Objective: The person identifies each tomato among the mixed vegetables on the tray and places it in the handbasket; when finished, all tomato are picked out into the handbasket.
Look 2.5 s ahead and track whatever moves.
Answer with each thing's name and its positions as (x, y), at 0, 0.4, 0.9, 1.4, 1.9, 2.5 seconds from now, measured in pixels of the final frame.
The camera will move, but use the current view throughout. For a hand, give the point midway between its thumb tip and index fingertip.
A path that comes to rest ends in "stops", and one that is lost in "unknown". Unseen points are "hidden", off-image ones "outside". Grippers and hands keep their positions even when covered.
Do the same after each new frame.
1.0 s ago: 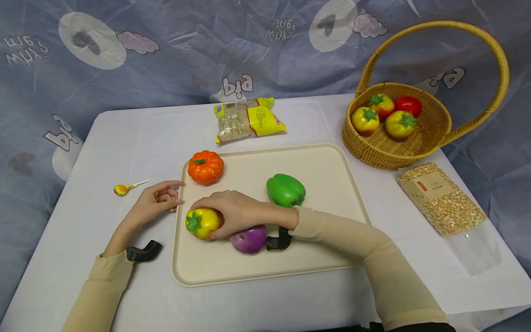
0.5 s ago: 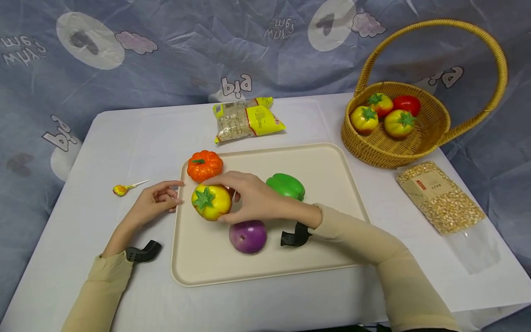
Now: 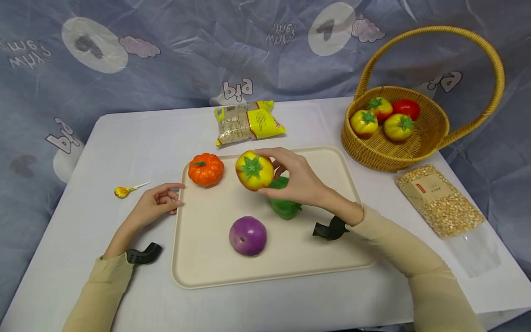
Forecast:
yellow-red tomato with green stem: (255, 171) (298, 149) (352, 137) (383, 131) (383, 137) (386, 141)
right hand: (263, 173) (307, 152) (361, 139) (392, 131) (390, 137) (398, 139)

